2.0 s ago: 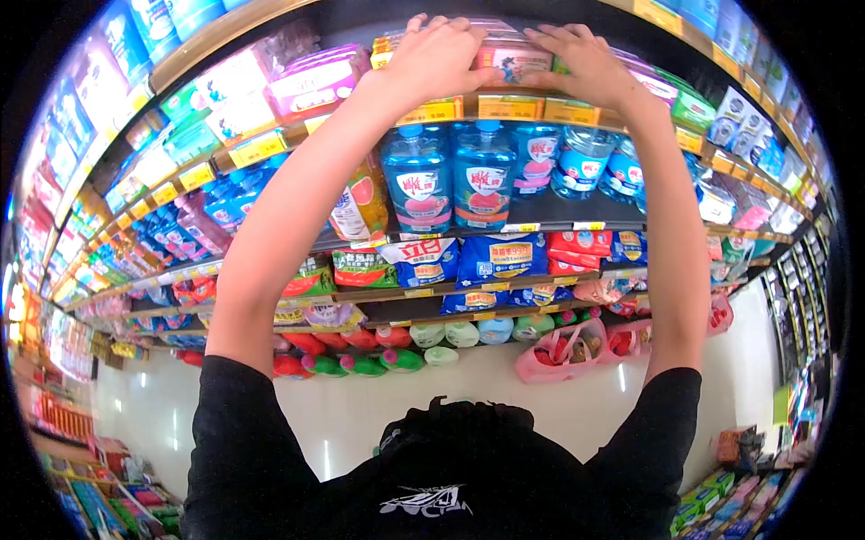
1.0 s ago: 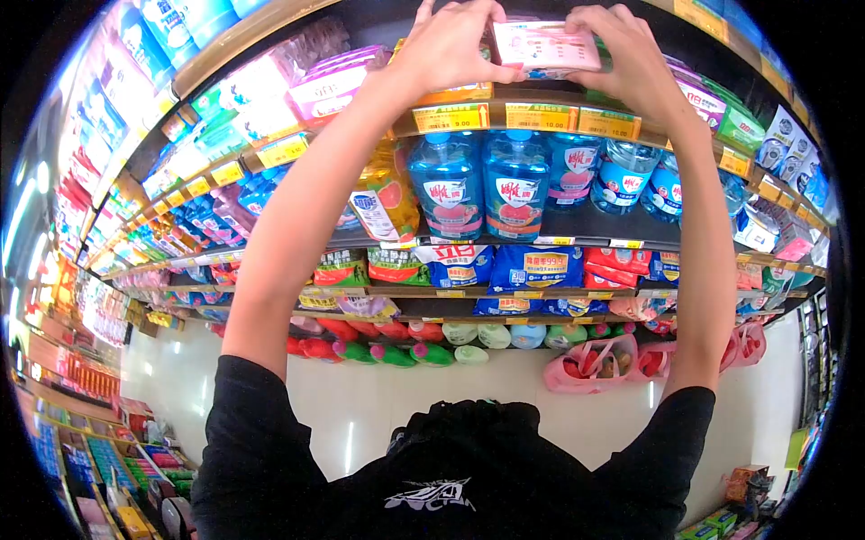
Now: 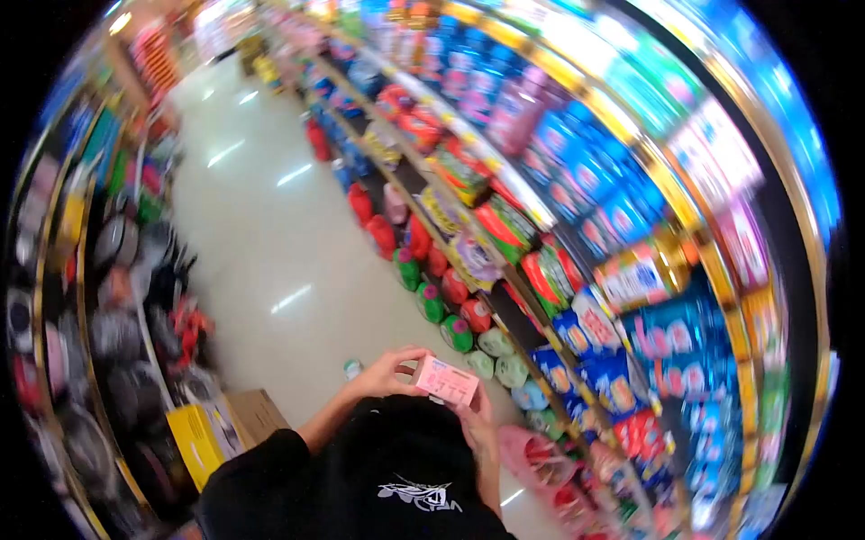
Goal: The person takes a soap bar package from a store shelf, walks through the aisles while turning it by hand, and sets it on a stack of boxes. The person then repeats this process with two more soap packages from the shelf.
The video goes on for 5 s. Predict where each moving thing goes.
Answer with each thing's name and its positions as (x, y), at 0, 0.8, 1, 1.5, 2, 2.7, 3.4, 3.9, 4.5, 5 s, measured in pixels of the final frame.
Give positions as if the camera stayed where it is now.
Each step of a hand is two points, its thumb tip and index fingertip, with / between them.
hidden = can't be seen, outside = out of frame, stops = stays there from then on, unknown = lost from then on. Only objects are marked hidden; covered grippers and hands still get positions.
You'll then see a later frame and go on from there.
pink and white soap package: (446, 382) (265, 304) (259, 293) (263, 223) (261, 174) (234, 123) (207, 116) (208, 88) (222, 69) (232, 51)
left hand: (422, 394)/(432, 356) (253, 319)/(248, 295) (252, 314)/(246, 290) (252, 246)/(249, 225) (251, 185)/(248, 178) (225, 126)/(226, 127) (200, 121)/(200, 124) (203, 89)/(200, 93) (219, 65)/(216, 65) (229, 46)/(227, 46)
right hand: (453, 403)/(464, 375) (273, 320)/(283, 294) (262, 304)/(270, 278) (265, 218)/(279, 207) (264, 174)/(270, 165) (235, 126)/(244, 120) (206, 113)/(213, 114) (210, 85)/(213, 88) (225, 71)/(229, 72) (236, 54)/(239, 57)

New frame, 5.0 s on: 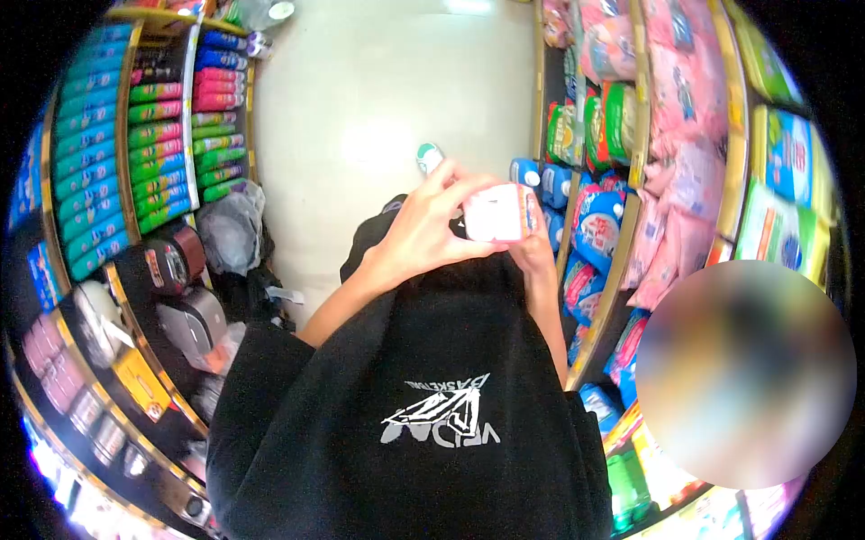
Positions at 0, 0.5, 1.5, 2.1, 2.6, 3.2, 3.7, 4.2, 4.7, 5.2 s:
pink and white soap package: (500, 213) (468, 83) outside hidden hidden hidden hidden hidden hidden hidden
left hand: (498, 249)/(495, 187) (460, 89)/(438, 64) outside unknown
right hand: (503, 242)/(509, 186) (484, 110)/(480, 81) outside unknown

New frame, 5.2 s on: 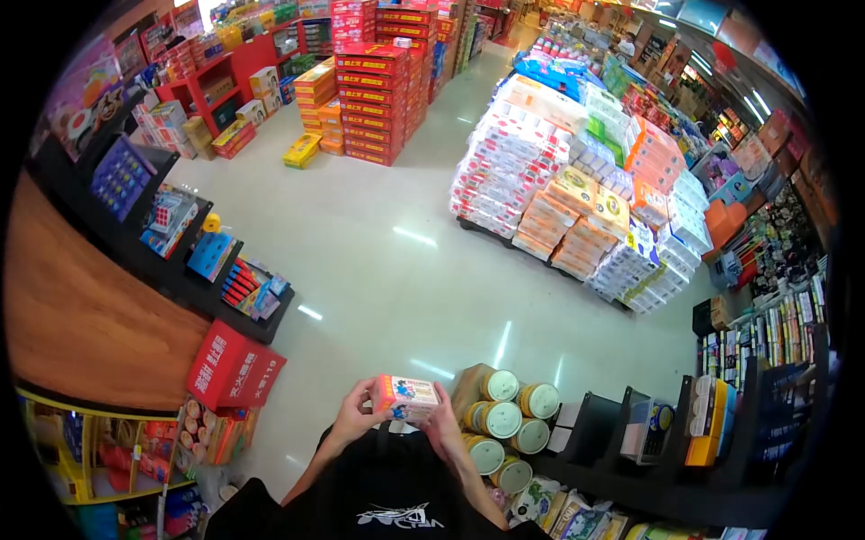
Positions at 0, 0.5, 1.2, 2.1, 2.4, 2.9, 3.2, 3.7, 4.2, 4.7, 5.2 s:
pink and white soap package: (406, 398) (418, 325) (328, 218) (369, 146) (387, 129) (390, 116) (383, 88) (377, 74) (393, 52) (398, 43) (391, 38)
left hand: (391, 414)/(382, 379) (402, 344)/(400, 325) (324, 238)/(327, 235) (361, 164)/(363, 168) (378, 143)/(379, 148) (382, 131)/(383, 130) (376, 100)/(380, 108) (371, 86)/(372, 89) (385, 69)/(382, 66) (390, 54)/(386, 54) (386, 48)/(384, 47)
right hand: (432, 403)/(433, 383) (438, 343)/(433, 335) (344, 240)/(352, 236) (376, 169)/(381, 172) (392, 152)/(395, 155) (408, 134)/(398, 139) (397, 104)/(393, 109) (387, 89)/(392, 94) (396, 65)/(406, 65) (400, 55)/(407, 55) (392, 53)/(401, 52)

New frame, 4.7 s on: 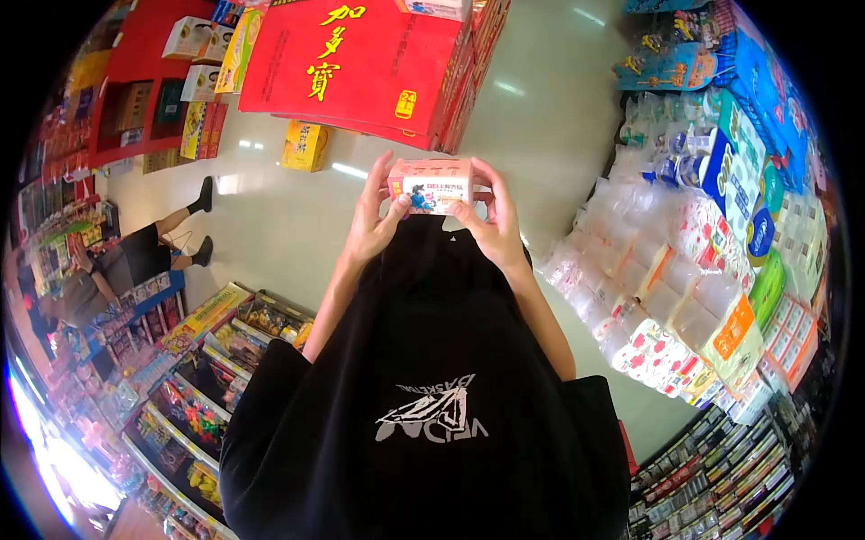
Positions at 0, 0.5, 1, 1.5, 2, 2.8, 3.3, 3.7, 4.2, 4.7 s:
pink and white soap package: (431, 186) (399, 100) (411, 66) (416, 54) (419, 36) (414, 26) (393, 34) stops
left hand: (408, 194)/(389, 154) (379, 107)/(368, 72) (390, 72)/(387, 40) (387, 66)/(391, 27) (393, 52)/(390, 11) (390, 44)/(386, 8) (338, 41)/outside unknown
right hand: (449, 207)/(475, 158) (412, 125)/(444, 91) (419, 92)/(457, 70) (428, 73)/(461, 56) (425, 53)/(471, 31) (419, 48)/(457, 15) (453, 39)/outside unknown

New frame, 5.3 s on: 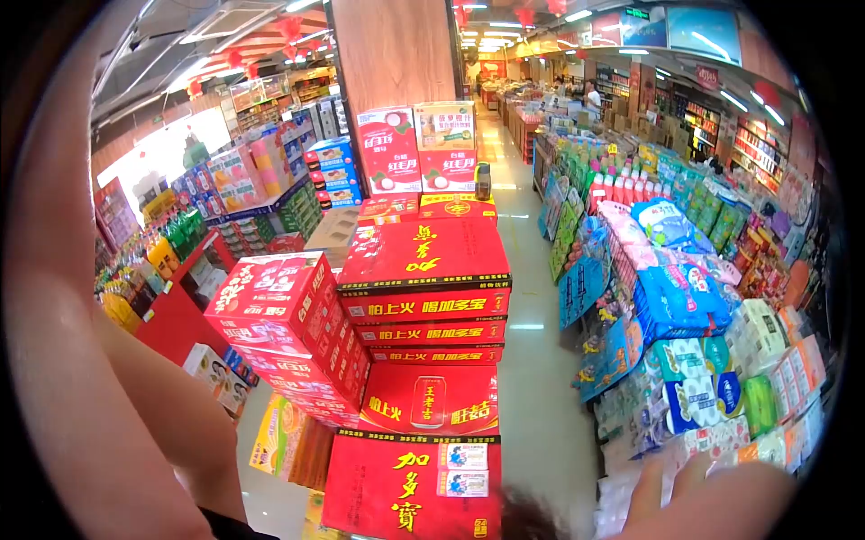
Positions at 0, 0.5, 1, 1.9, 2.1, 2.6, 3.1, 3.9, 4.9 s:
left hand: (307, 304)/(181, 157) (276, 317)/(144, 181) (268, 350)/(137, 240) (348, 422)/(182, 280) (362, 440)/(189, 298) unknown
right hand: (709, 440)/(709, 429) (693, 452)/(697, 445) (701, 521)/(704, 520) outside outside outside outside unknown

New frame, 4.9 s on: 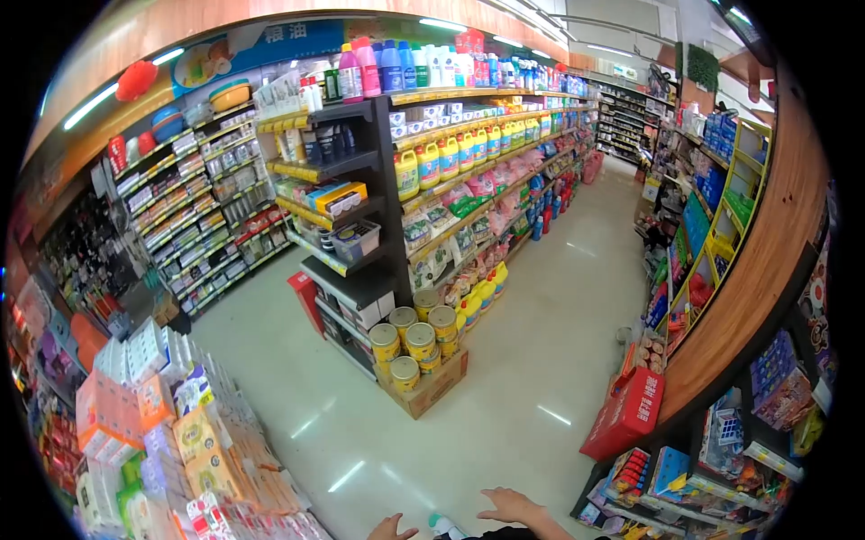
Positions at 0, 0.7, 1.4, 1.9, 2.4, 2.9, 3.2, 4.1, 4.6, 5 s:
left hand: (416, 530)/(399, 510) (479, 454)/(466, 440) (546, 355)/(533, 350) (546, 327)/(539, 321) (554, 280)/(549, 277) (554, 263)/(548, 263) (575, 238)/(569, 239) (598, 223)/(594, 225) (603, 209)/(600, 211) (605, 205)/(601, 207)
right hand: (477, 516)/(484, 493) (510, 475)/(514, 464) (568, 374)/(572, 370) (566, 353)/(568, 352) (570, 291)/(575, 290) (572, 271)/(575, 274) (589, 255)/(593, 259) (609, 237)/(614, 243) (613, 211)/(617, 216) (613, 209)/(615, 214)

